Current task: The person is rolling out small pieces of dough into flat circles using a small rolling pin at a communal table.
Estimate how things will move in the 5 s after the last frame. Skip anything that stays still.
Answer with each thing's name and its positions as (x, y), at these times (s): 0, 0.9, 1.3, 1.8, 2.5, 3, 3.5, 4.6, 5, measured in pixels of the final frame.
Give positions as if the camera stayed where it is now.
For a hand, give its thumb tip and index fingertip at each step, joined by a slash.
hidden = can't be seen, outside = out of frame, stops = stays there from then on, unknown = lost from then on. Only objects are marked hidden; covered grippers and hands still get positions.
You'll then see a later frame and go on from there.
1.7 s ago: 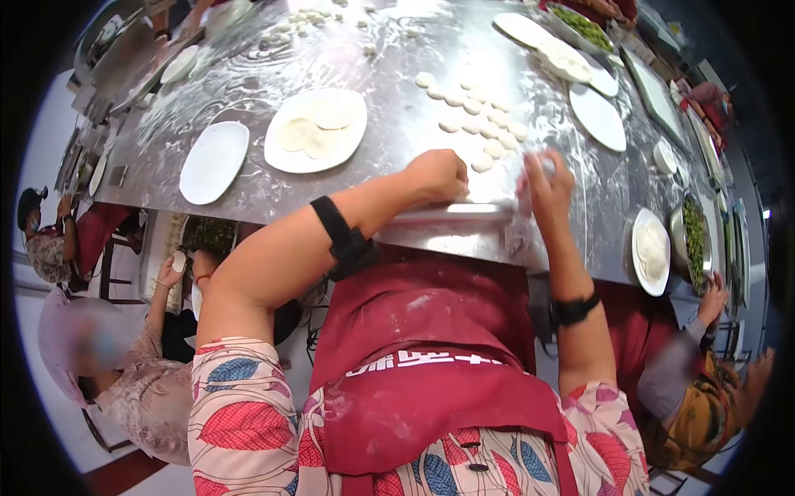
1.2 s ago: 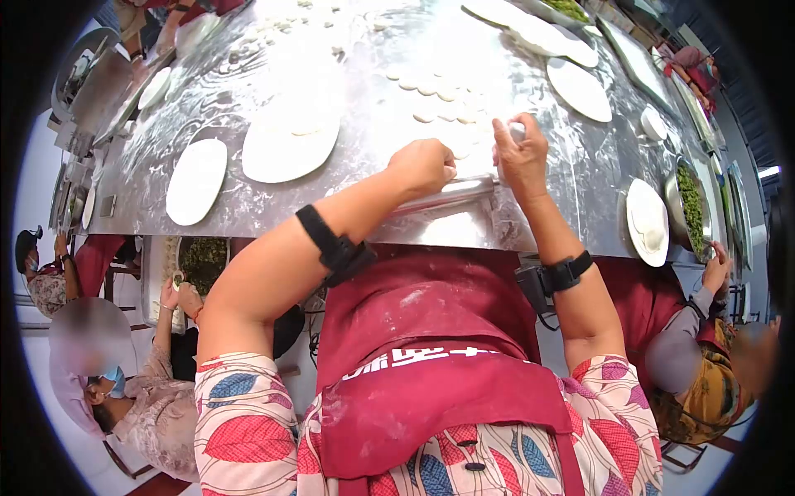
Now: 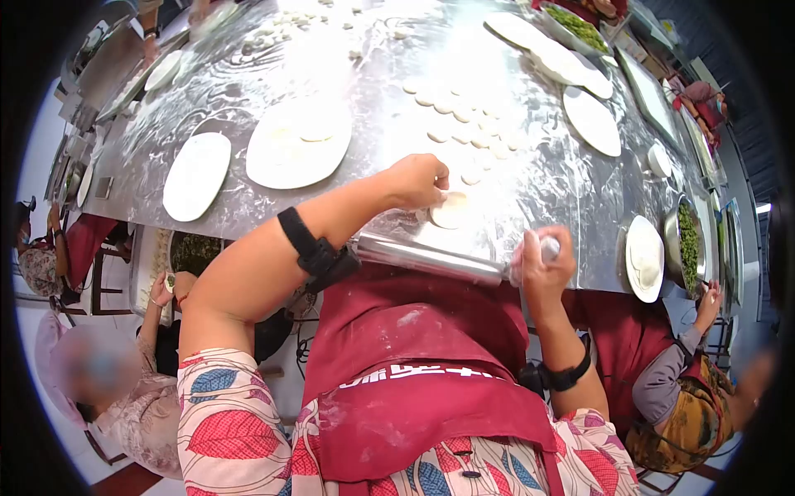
steel rolling pin with handle: (432, 260) (441, 242) (439, 224) (442, 224) (438, 255) (432, 257) (455, 256) (442, 251) (443, 239)
round dough piece: (450, 210) (454, 209) (459, 200) (460, 201) (453, 208) (279, 147) stops
round dough piece: (471, 176) (471, 176) (471, 176) (471, 176) (471, 176) (471, 176) (478, 175) (454, 212) (455, 215)
left hand: (440, 198)/(438, 192) (447, 204)/(445, 198) (459, 201)/(450, 198) (460, 202)/(453, 196) (449, 210)/(444, 192) (290, 105)/(278, 102) (477, 174)/(470, 159) (447, 200)/(444, 198) (457, 210)/(456, 203)
right hand: (526, 234)/(536, 237) (523, 197)/(534, 200) (512, 160)/(524, 162) (513, 161)/(526, 165) (527, 216)/(537, 224) (527, 218)/(537, 225) (526, 216)/(536, 223) (522, 201)/(534, 205) (520, 195)/(534, 200)

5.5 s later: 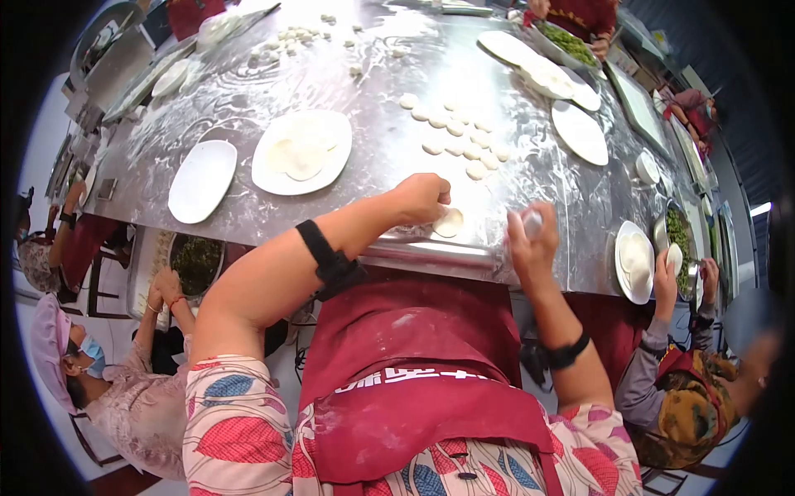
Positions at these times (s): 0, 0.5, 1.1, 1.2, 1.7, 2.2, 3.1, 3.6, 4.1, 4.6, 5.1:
steel rolling pin with handle: (435, 253) (435, 263) (436, 223) (436, 237) (435, 237) (437, 237) (431, 224) (430, 220) (419, 254) (425, 258) (448, 255)
round dough piece: (448, 222) (447, 226) (451, 204) (452, 214) (456, 216) (459, 217) (453, 205) (443, 198) (347, 150) (292, 134) (292, 134)
round dough piece: (407, 100) (407, 100) (407, 100) (407, 100) (407, 100) (407, 100) (407, 100) (407, 100) (407, 100) (407, 100) (422, 114)
left hand: (443, 213)/(440, 208) (461, 218)/(460, 210) (454, 209)/(445, 207) (457, 211)/(448, 207) (450, 211)/(443, 206) (453, 210)/(448, 205) (454, 204)/(447, 203) (446, 202)/(438, 199) (346, 149)/(343, 144) (366, 128)/(356, 116) (438, 119)/(417, 98)
right hand: (510, 213)/(524, 212) (512, 233)/(526, 232) (497, 166)/(511, 163) (507, 187)/(522, 188) (506, 187)/(522, 183) (505, 191)/(522, 188) (498, 161)/(514, 156) (496, 155)/(510, 148) (513, 218)/(526, 222) (511, 224)/(526, 223) (512, 225)/(530, 223)

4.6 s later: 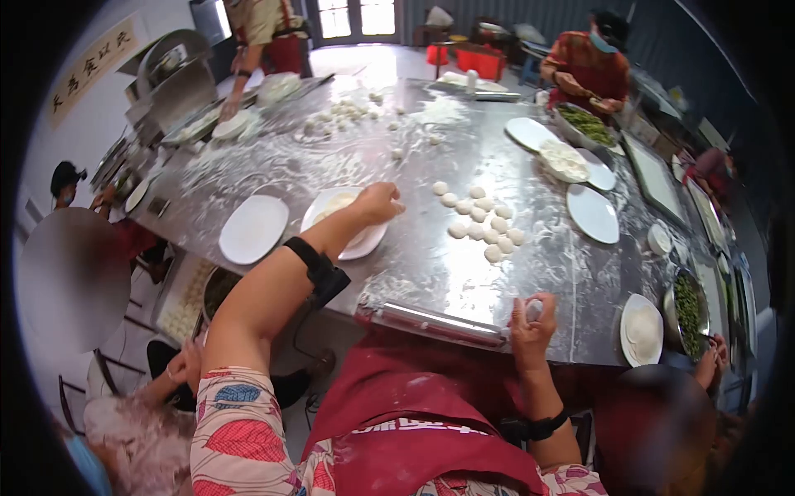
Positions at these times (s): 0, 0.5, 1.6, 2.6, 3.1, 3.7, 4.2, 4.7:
steel rolling pin with handle: (441, 326) (459, 322) (456, 298) (445, 305) (437, 309) (441, 310) (443, 312) (447, 322)
round dough piece: (440, 187) (452, 201) (448, 218) (448, 218) (448, 218) (450, 218) (450, 221) (459, 293)
left hand: (402, 210)/(395, 198) (464, 206)/(448, 186) (447, 313)/(459, 291) (439, 316)/(452, 295) (439, 318)/(449, 302) (455, 216)/(437, 214) (450, 224)/(446, 217) (456, 284)/(461, 277)
right hand: (517, 300)/(530, 299) (517, 300)/(532, 299) (573, 174)/(578, 169) (479, 250)/(463, 237) (506, 237)/(500, 223) (523, 286)/(520, 298) (522, 292)/(523, 300) (521, 313)/(531, 309)

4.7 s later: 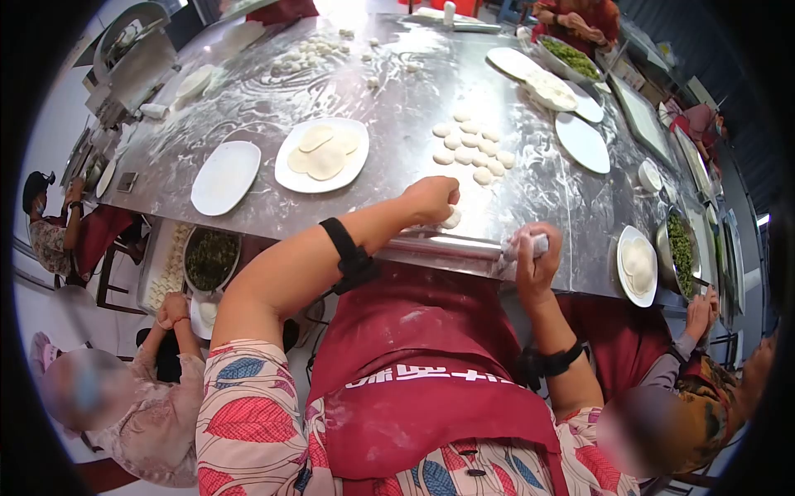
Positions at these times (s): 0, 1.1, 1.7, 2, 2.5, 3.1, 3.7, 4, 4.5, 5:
steel rolling pin with handle: (442, 248) (446, 231) (447, 232) (448, 230) (447, 229) (446, 229) (447, 248) (449, 222) (439, 223) (436, 245)
round dough piece: (451, 218) hidden (467, 219) (468, 215) (465, 213) (467, 211) (459, 221) (466, 206) (455, 205) (370, 152)
left hand: (447, 209)/(452, 202) (454, 212)/(453, 209) (460, 213)/(460, 210) (459, 212)/(456, 210) (462, 213)/(459, 211) (460, 212)/(459, 209) (452, 210)/(451, 206) (465, 208)/(461, 207) (459, 209)/(451, 205) (363, 145)/(361, 136)
right hand: (522, 236)/(532, 231) (513, 183)/(522, 179) (513, 188)/(518, 181) (510, 188)/(518, 181) (510, 181)/(521, 174) (513, 182)/(523, 177) (518, 210)/(528, 205) (506, 168)/(518, 164) (508, 168)/(519, 164) (521, 213)/(530, 213)

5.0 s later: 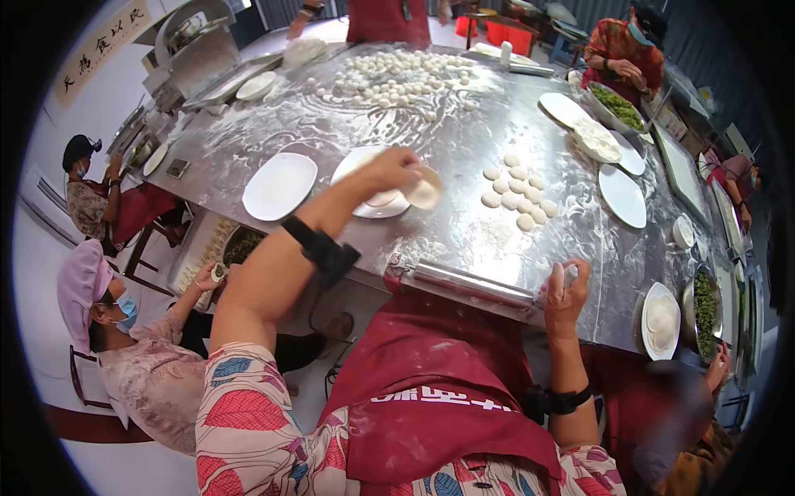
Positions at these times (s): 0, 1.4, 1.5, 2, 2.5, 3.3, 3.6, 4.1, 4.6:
steel rolling pin with handle: (475, 284) (487, 274) (487, 270) (481, 285) (479, 296) (488, 268) (484, 291) stops
round dough piece: (424, 187) (386, 180) stops
round dough piece: (491, 200) hidden hidden (497, 264) (496, 275) (504, 257) (497, 268) (499, 271) (504, 267)
left hand: (418, 180)/(417, 171) (496, 256)/(499, 253) (498, 256)/(499, 254) (497, 258)/(498, 255) (498, 261)/(497, 257) (499, 257)/(497, 252) (490, 263)/(488, 261) (491, 263)/(490, 262) (496, 261)/(498, 260)
right hand: (557, 264)/(565, 264) (551, 238)/(561, 235) (553, 230)/(560, 230) (555, 254)/(565, 251) (554, 277)/(563, 273) (553, 230)/(562, 230) (556, 266)/(564, 264) (554, 274)/(564, 272) (553, 278)/(560, 273)

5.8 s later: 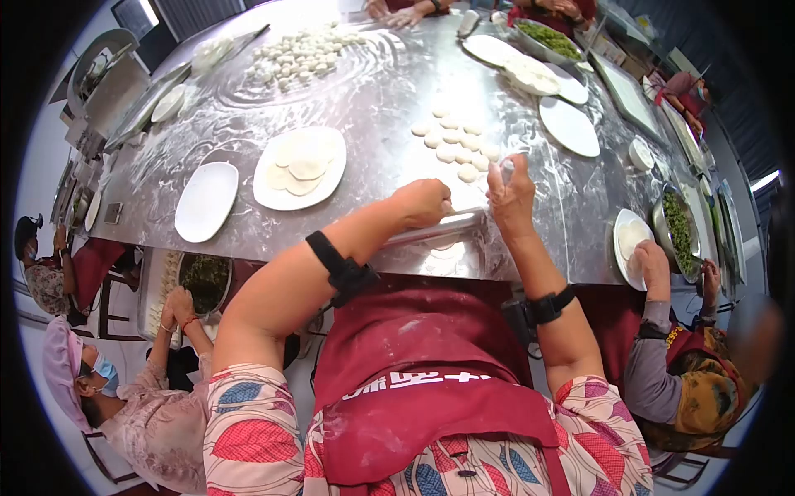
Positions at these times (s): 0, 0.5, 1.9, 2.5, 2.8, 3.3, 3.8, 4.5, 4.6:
steel rolling pin with handle: (432, 229) (425, 231) (438, 261) (435, 244) (435, 265) (442, 246) (437, 230) (433, 261) (433, 256)
round dough piece: (467, 174) (467, 174) (467, 175) (452, 216) (443, 238) (449, 233) (447, 233) stops
left hand: (447, 213)/(446, 210) (442, 214)/(436, 212) (455, 200)/(457, 194) (442, 225)/(441, 219) (440, 225)/(439, 223) (438, 225)/(438, 221) (445, 214)/(442, 211) (435, 220)/(435, 215) (431, 223)/(433, 218)
right hand: (492, 168)/(503, 164) (496, 169)/(504, 165) (510, 226)/(521, 223) (505, 191)/(512, 189) (511, 225)/(519, 223) (508, 201)/(516, 196) (494, 173)/(503, 166) (505, 227)/(519, 215) (504, 219)/(516, 208)

